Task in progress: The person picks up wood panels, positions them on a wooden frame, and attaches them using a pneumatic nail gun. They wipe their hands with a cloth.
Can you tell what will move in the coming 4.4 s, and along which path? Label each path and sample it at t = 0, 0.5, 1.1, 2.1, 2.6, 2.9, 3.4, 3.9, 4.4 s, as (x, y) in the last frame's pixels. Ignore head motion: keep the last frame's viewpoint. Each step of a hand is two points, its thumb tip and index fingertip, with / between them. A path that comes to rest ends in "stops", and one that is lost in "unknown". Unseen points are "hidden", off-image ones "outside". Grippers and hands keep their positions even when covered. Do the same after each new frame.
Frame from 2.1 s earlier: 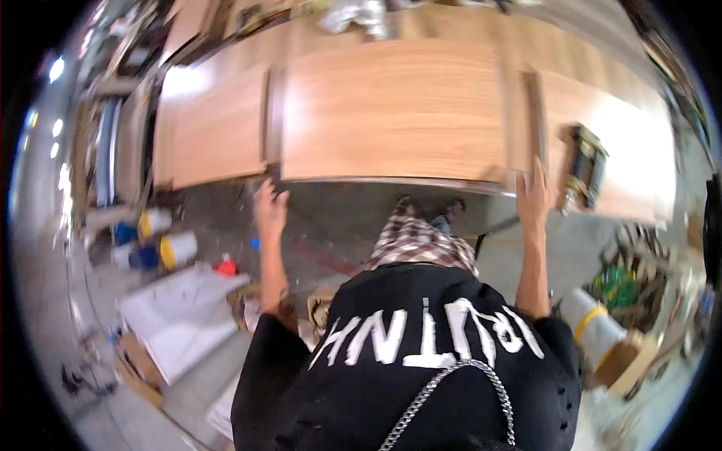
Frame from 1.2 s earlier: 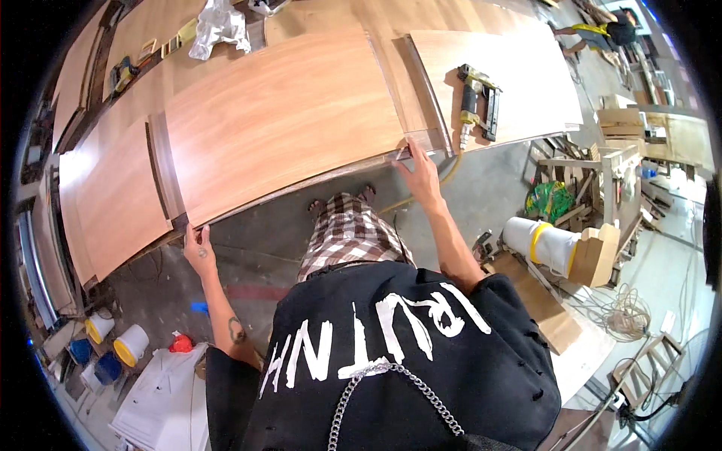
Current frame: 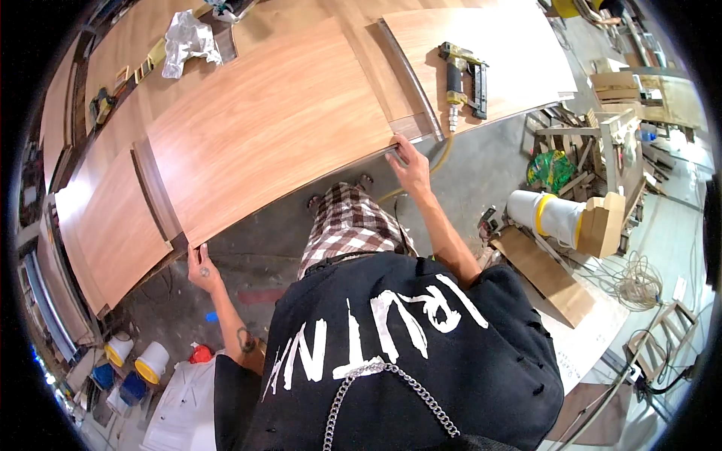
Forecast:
light wood panel: (269, 124) (266, 125) (267, 125) (272, 122) (267, 120) (280, 114) (278, 111) (273, 110) (272, 124)
yellow pneumatic nail gun: (464, 77) (464, 77) (464, 77) (464, 77) (464, 77) (464, 77) (464, 77) (470, 93) (419, 178)
left hand: (203, 244)/(190, 243) (205, 246)/(196, 242) (202, 241)/(197, 240) (201, 242)/(197, 241) (197, 245)/(193, 244) (225, 213)/(209, 202) (371, 110)/(357, 90) (374, 108)/(357, 88) (367, 108)/(353, 87)
right hand: (386, 157)/(396, 137) (394, 152)/(399, 139) (404, 146)/(408, 134) (400, 149)/(404, 142) (393, 149)/(397, 140) (392, 150)/(397, 141) (388, 152)/(393, 139) (460, 86)/(482, 71) (409, 184)/(412, 169)

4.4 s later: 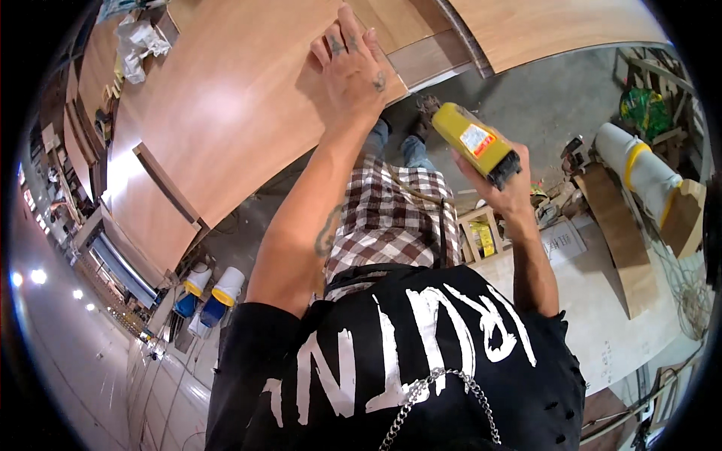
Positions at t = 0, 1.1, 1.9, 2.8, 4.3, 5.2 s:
light wood panel: (254, 90) (250, 100) (209, 67) (189, 66) (195, 79) (191, 128)
yellow pneumatic nail gun: (474, 144) (457, 135) outside outside outside (406, 232)
left hand: (375, 38)/(344, 11) (378, 36)/(347, 9) outside outside outside (200, 112)/(199, 100)
right hand: (454, 160)/(462, 132) (446, 155)/(455, 126) outside outside outside (376, 245)/(401, 235)

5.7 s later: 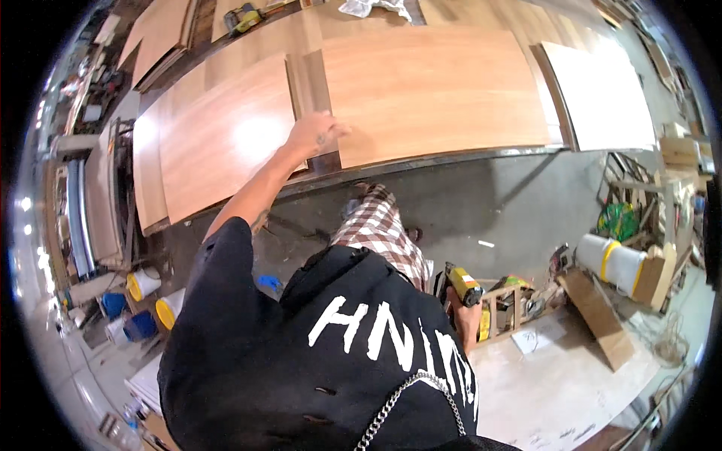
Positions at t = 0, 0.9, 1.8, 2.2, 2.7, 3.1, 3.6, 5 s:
light wood panel: (446, 90) (510, 129) (507, 126) (506, 125) (490, 114) stops
yellow pneumatic nail gun: (459, 288) (448, 221) (444, 224) (485, 212) (417, 27) (433, 37) (465, 89) (447, 94)
left hand: (344, 135)/(336, 125) (448, 183)/(472, 146) unknown
right hand: (448, 292)/(459, 286) (436, 220)/(444, 220) (431, 224)/(439, 226) (469, 214)/(483, 214) (415, 36)/(434, 36) (429, 44)/(443, 47) (462, 108)/(470, 85) (534, 56)/(552, 71)

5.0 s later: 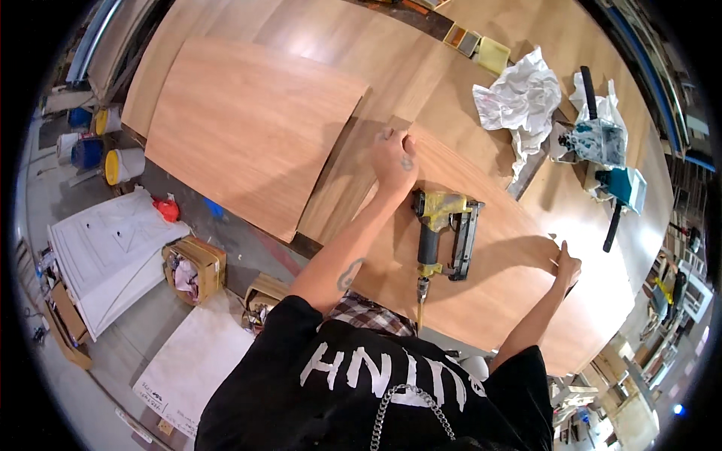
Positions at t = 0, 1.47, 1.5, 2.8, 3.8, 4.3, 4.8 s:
light wood panel: (474, 254) (461, 239) (461, 239) (461, 246) (469, 249) stops
yellow pneumatic nail gun: (444, 229) (459, 107) (458, 106) (449, 114) (460, 269) (496, 362) (496, 362)
white cloth: (521, 101) (521, 101) (521, 101) (521, 101) (515, 89) (583, 338) (507, 394)
left hand: (409, 140)/(407, 138) (416, 136)/(413, 133) (417, 136)/(414, 133) (418, 133)/(413, 131) (512, 121)/(515, 99) (502, 340)/(518, 304) (471, 409)/(490, 342)
right hand: (563, 239)/(564, 261) (446, 102)/(461, 108) (445, 102)/(460, 108) (434, 108)/(452, 113) (434, 280)/(461, 257) (553, 363)/(581, 331) (518, 382)/(512, 361)

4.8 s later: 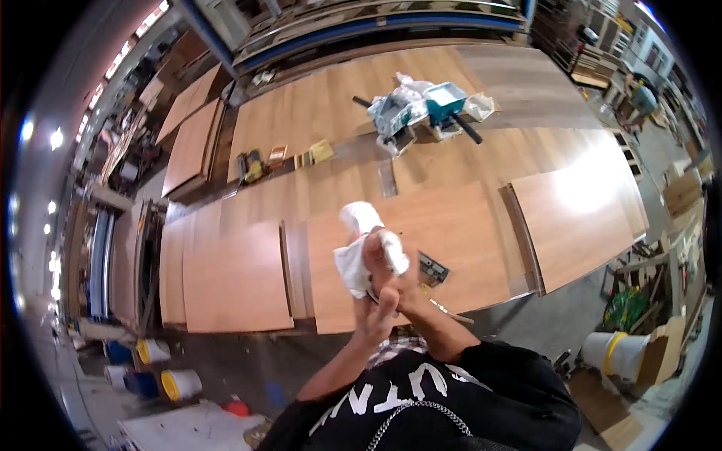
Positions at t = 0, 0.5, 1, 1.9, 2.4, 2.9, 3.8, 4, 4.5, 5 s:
yellow pneumatic nail gun: (423, 273) (423, 273) (404, 268) (546, 415) (633, 379) hidden (619, 184) (623, 188) stops
white cloth: (368, 250) (304, 264) (316, 176) (329, 168) stops
left hand: (390, 296)/(356, 248) (318, 262)/(305, 244) (317, 190)/(310, 185) (508, 335)/(510, 332) (537, 331)/(534, 328) (585, 297)/(578, 301) (587, 317)/(582, 321) (565, 313)/(559, 316) (526, 297)/(512, 296) (531, 295)/(519, 292)
right hand: (367, 238)/(366, 239) (327, 292)/(323, 265) (397, 284)/(403, 258) (540, 410)/(537, 411) (632, 380)/(633, 378) unknown

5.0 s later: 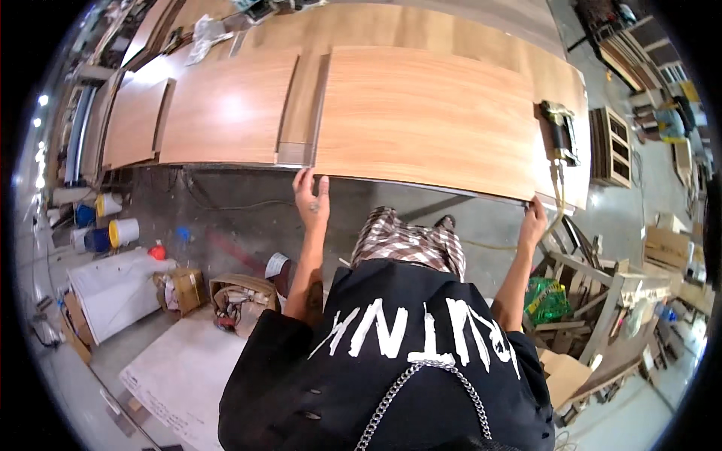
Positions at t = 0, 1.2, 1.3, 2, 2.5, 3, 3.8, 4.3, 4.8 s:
light wood panel: (434, 116) (429, 123) (434, 122) (431, 121) (430, 122) (433, 124) (448, 124) (451, 122) (442, 123)
yellow pneumatic nail gun: (560, 131) (560, 131) (560, 131) (560, 131) (560, 131) (560, 131) (560, 131) (560, 129) (562, 214)
left hand: (324, 178)/(312, 170) (306, 181)/(298, 174) (306, 178)/(299, 172) (304, 176)/(300, 171) (304, 178)/(302, 176) (304, 179)/(304, 177) (511, 164)/(504, 141) (508, 163)/(499, 138) (504, 164)/(495, 140)
right hand: (531, 208)/(531, 196) (518, 207)/(525, 200) (519, 208)/(526, 201) (514, 203)/(523, 199) (514, 204)/(523, 201) (517, 206)/(523, 204) (505, 206)/(514, 203) (542, 130)/(561, 116) (559, 219)/(559, 210)

